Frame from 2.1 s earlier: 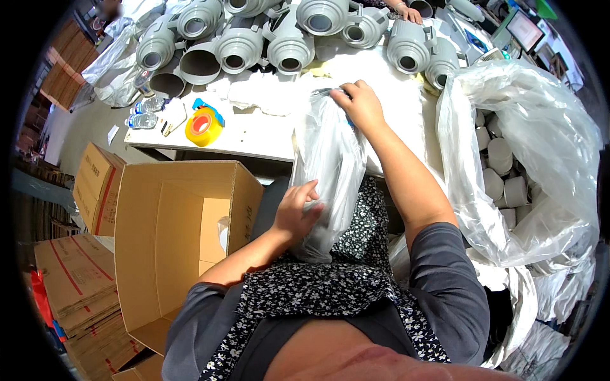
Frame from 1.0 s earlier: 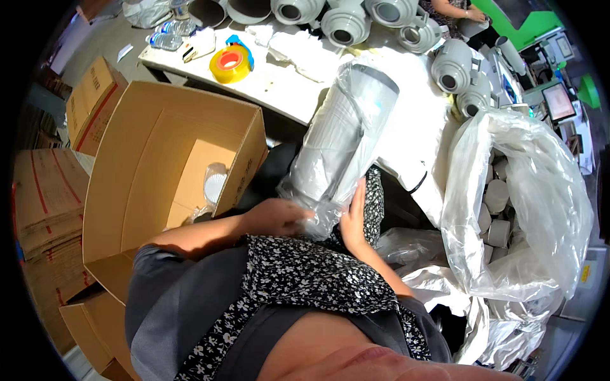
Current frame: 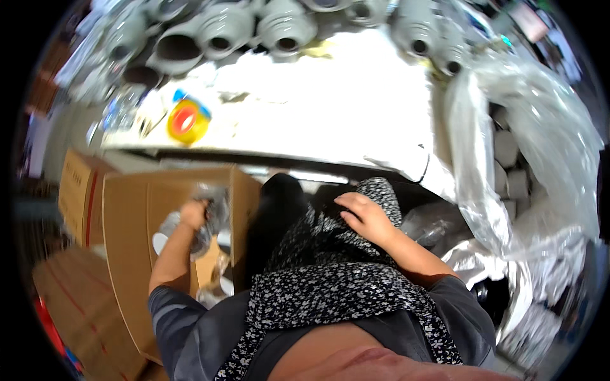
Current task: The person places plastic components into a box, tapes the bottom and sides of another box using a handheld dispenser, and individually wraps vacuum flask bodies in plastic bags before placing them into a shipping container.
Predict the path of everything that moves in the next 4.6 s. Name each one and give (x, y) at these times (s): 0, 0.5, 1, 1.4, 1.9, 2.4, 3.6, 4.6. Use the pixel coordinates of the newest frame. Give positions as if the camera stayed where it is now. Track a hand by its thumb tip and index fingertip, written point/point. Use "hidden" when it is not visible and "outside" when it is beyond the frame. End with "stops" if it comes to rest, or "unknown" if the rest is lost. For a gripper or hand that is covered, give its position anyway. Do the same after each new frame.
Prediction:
grey vacuum flask body: (417, 26) (420, 29) (407, 77) (296, 174) (287, 177) (256, 106) (404, 240) (408, 240)
grey plastic cup cap: hidden hidden hidden hidden (514, 189) (358, 254) hidden hidden
black round flask base: hidden hidden hidden hidden hidden (474, 351) (467, 253) (465, 252)
left hand: (207, 214)/(207, 205) (239, 216)/(240, 211) (207, 200)/(197, 167) (265, 212)/(242, 183) (241, 190)/(243, 188) (207, 122)/(219, 119) (358, 265)/(360, 237) (359, 261)/(365, 228)
right hand: (346, 214)/(342, 201) (430, 56)/(439, 58) (414, 150)/(431, 137) (492, 186)/(501, 178) (523, 188)/(527, 191) (394, 288)/(406, 272) (472, 284)/(479, 237) (451, 219)/(454, 207)

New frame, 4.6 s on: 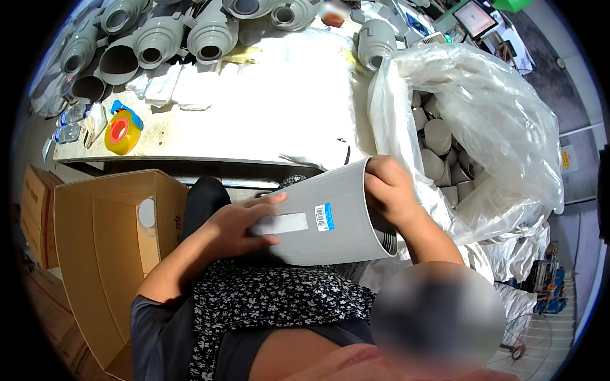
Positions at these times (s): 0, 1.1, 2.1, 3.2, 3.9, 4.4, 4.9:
grey vacuum flask body: (322, 217) (311, 206) (316, 201) (306, 217) (308, 212) stops
black round flask base: (381, 217) (368, 176) (375, 173) (376, 207) (365, 202) stops
bundle of plastic bags with black strap: (329, 152) (329, 152) (329, 152) (329, 152) (325, 153) (333, 154) (354, 127)
left hand: (272, 240)/(276, 208) (276, 224)/(271, 204) (277, 231)/(271, 209) (238, 174)/(244, 163) (287, 180)/(308, 163) stops
right hand: (366, 192)/(364, 177) (377, 200)/(380, 172) (376, 123)/(354, 109) (407, 242)/(387, 224) (338, 157)/(337, 145) (347, 166)/(350, 145) (310, 120)/(314, 107)

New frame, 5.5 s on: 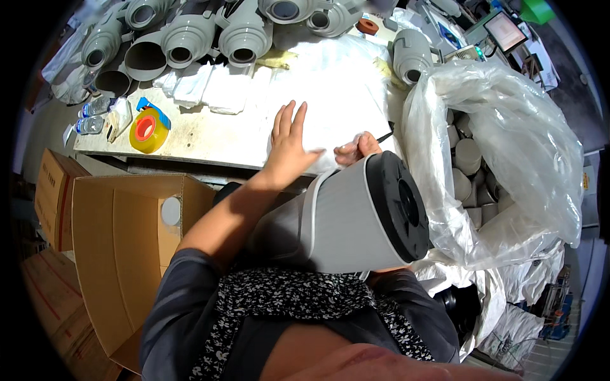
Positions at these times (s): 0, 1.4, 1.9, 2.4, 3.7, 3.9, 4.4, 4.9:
grey vacuum flask body: (329, 219) (284, 182) (140, 272) (177, 290) (187, 285) (176, 306) hidden hidden
grey vacuum flask body: hidden hidden hidden hidden (402, 50) (389, 60) (406, 77) (296, 185)
grey plastic cup cap: hidden hidden (155, 324) (167, 281) hidden hidden hidden hidden
black round flask base: (400, 206) (324, 110) hidden hidden hidden hidden hidden hidden
clear plastic bag: (334, 148) (287, 177) (144, 278) (178, 290) (187, 284) (176, 305) hidden hidden
left hand: (309, 142)/(304, 103) (291, 225)/(293, 196) (112, 295)/(103, 286) (174, 303)/(172, 300) (176, 293)/(171, 284) (165, 320)/(162, 316) (221, 161)/(225, 148) (254, 197)/(268, 193)
right hand: (371, 138)/(360, 149) (271, 276)/(264, 272) (293, 244)/(283, 237) (350, 239)/(347, 232) (376, 148)/(378, 136) (377, 100)/(396, 92) (414, 132)/(391, 124) (463, 184)/(473, 181)

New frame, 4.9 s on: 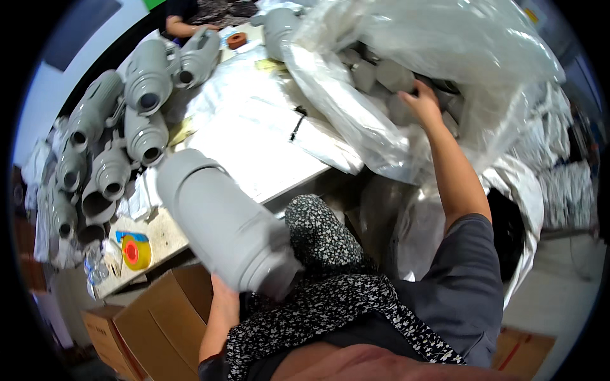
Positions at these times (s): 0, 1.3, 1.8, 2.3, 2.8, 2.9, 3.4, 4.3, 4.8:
grey vacuum flask body: (224, 224) (254, 210) (288, 254) (254, 286) (225, 274) (244, 274) (233, 266) (227, 267) (227, 267)
black round flask base: hidden (476, 277) (394, 160) (322, 187) (271, 165) (329, 177) (328, 215) (313, 209) (313, 209)
clear plastic bag: hidden hidden hidden hidden hidden hidden (273, 154) (244, 167) (261, 231)
left hand: (219, 244)/(231, 231) (203, 255)/(199, 232) (261, 282)/(250, 252) (275, 283)/(266, 261) (300, 297)/(299, 270) (259, 266)/(258, 252) (232, 237)/(248, 209) (214, 179)/(217, 180) (185, 214)/(199, 206)
right hand: (402, 94)/(413, 83) (459, 269)/(471, 272) (394, 223)/(399, 185) (325, 226)/(318, 192) (292, 174)/(279, 170) (355, 177)/(340, 191) (262, 147)/(259, 140) (259, 129)/(256, 139) (332, 281)/(331, 277)

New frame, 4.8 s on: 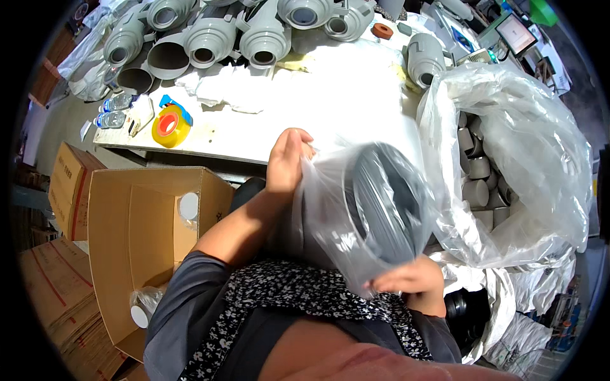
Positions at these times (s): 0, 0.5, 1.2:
grey vacuum flask body: (338, 210) (313, 166) (143, 260)
black round flask base: (386, 203) (330, 91) hidden
clear plastic bag: (362, 208) (318, 147) (147, 260)
left hand: (292, 136)/(306, 141) (268, 200)/(260, 183) (110, 287)/(104, 275)
right hand: (386, 288)/(381, 285) (324, 246)/(335, 238) (321, 208)/(316, 206)

